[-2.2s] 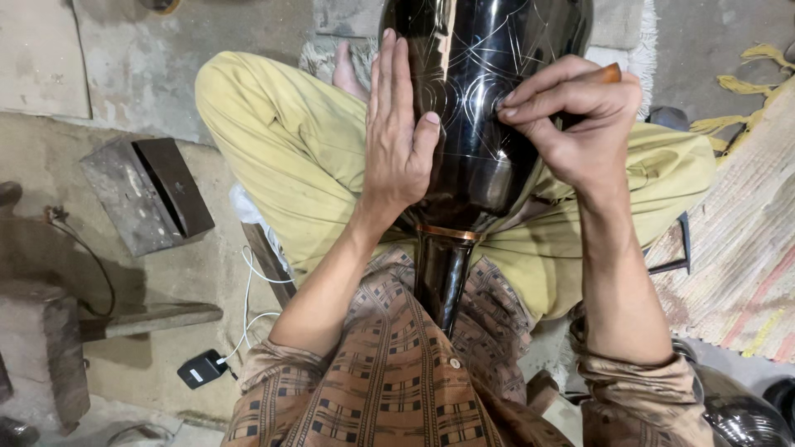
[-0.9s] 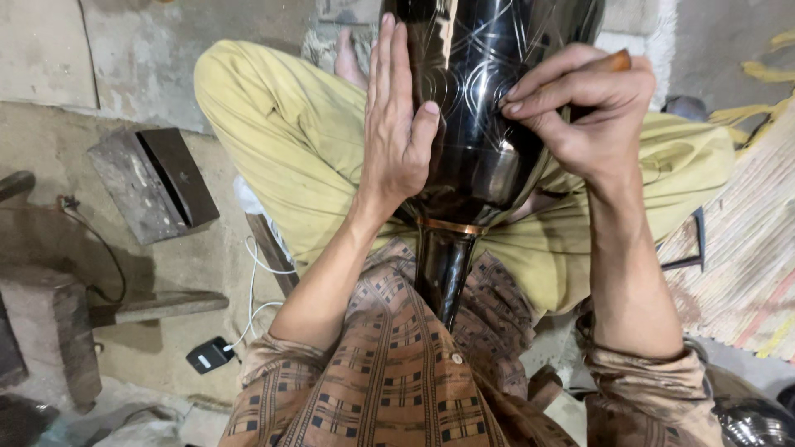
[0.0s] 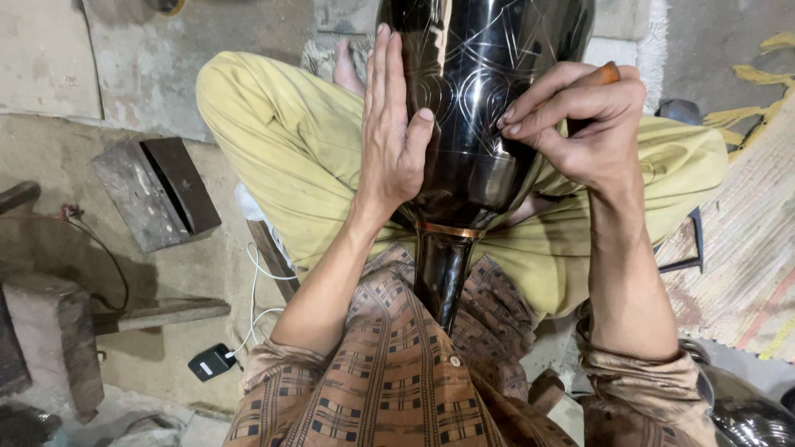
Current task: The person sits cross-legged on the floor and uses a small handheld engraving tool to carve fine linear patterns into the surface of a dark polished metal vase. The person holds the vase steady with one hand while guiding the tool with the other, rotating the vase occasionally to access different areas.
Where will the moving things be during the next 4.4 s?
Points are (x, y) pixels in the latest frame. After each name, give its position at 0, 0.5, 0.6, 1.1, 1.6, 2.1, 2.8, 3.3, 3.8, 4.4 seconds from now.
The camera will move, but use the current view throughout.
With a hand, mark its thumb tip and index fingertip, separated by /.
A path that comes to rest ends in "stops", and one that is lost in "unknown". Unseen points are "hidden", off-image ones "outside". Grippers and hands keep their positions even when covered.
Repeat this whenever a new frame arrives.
orange-handled engraving tool: (565, 96) (611, 66) (601, 64) (603, 45) (611, 52) (610, 60) (604, 95) (598, 118) (590, 132) (587, 142)
left hand: (425, 112)/(390, 44) (428, 109)/(394, 35) stops
right hand: (516, 119)/(519, 127) (550, 85)/(567, 64) (550, 76)/(566, 48) (549, 68)/(553, 70) (553, 70)/(562, 81) (556, 72)/(562, 79) (552, 91)/(562, 95) (551, 105)/(564, 113) (546, 113)/(558, 123) (545, 119)/(554, 130)

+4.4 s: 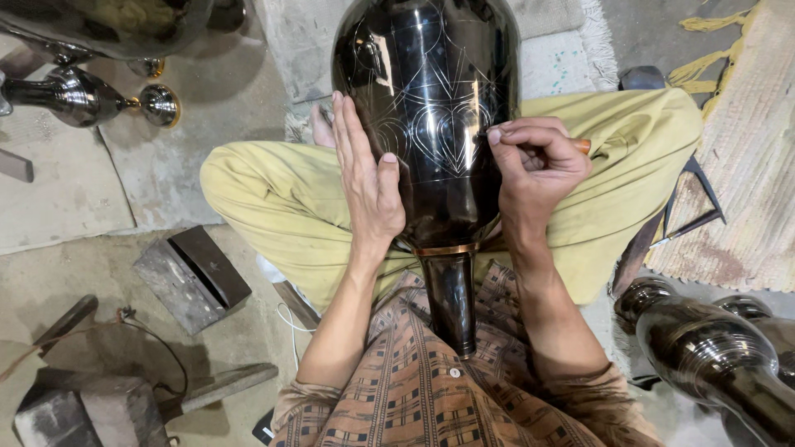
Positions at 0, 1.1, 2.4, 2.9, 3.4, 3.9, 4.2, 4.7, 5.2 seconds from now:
orange-handled engraving tool: (539, 142) (531, 163) (533, 165) (544, 35) (543, 16) (571, 182) (581, 218) (584, 216) (597, 221)
left hand: (386, 154)/(343, 100) (385, 155)/(341, 98) (385, 151)/(341, 96) (377, 134)/(335, 90) (350, 150)/(324, 102) (350, 152)/(328, 103) (447, 189)/(395, 107) (528, 245)/(524, 179) (401, 135)/(344, 84)
right hand: (495, 131)/(505, 139) (482, 150)/(492, 160) (499, 154)/(502, 160) outside/(514, 38) (494, 18)/outside (590, 123)/(562, 116) (592, 177)/(568, 167) (592, 180)/(577, 167) (608, 180)/(594, 168)

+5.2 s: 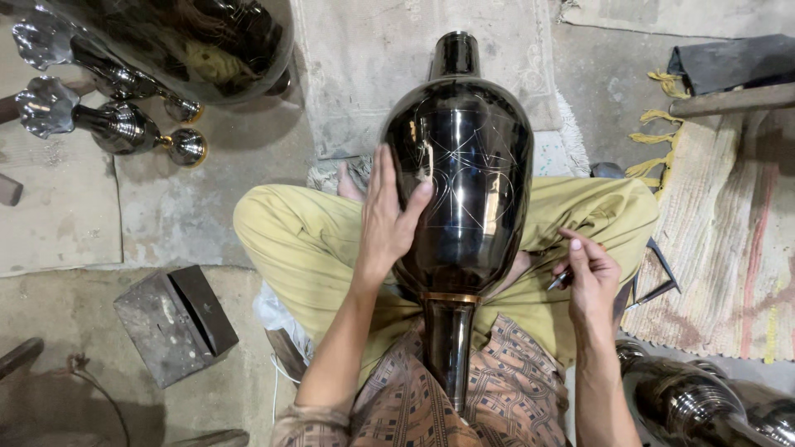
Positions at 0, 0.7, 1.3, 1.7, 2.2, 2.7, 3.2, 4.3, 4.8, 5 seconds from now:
large dark engraved metal vase: (455, 186) (453, 187) (451, 183) (453, 179) (453, 177) (450, 174) (447, 172) (444, 170) stops
orange-handled engraving tool: (568, 274) (597, 219) (539, 198) (529, 188) (521, 184) (518, 182) (516, 181) (513, 180) (509, 178) (503, 180)
left hand: (428, 184)/(380, 145) (438, 249)/(390, 189) (457, 234)/(398, 179) (456, 236)/(399, 180) (457, 238)/(400, 181) (459, 237)/(400, 179) (457, 234)/(400, 178) stops
right hand: (574, 241)/(563, 232) (592, 221)/(610, 197) (511, 197)/(528, 173) (496, 182)/(506, 172) (485, 176)/(494, 165) (481, 173)/(485, 169) (479, 172)/(482, 169) (476, 174)/(476, 169) (474, 174)/(474, 169) (472, 178)/(469, 173)

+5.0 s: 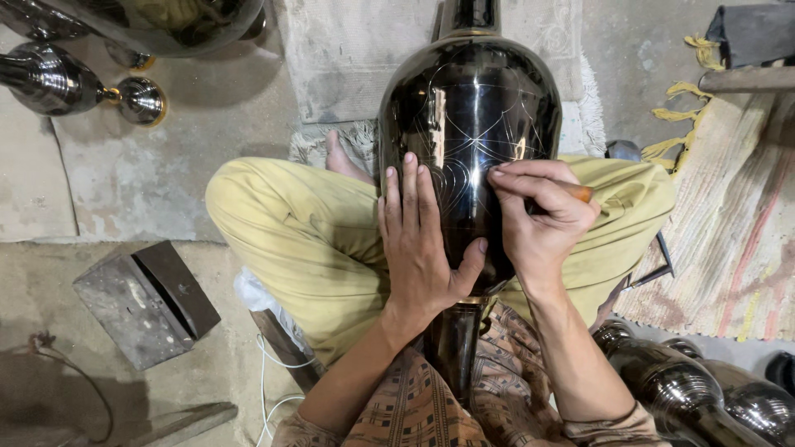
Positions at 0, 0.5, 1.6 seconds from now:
orange-handled engraving tool: (542, 183) (543, 181) (549, 163)

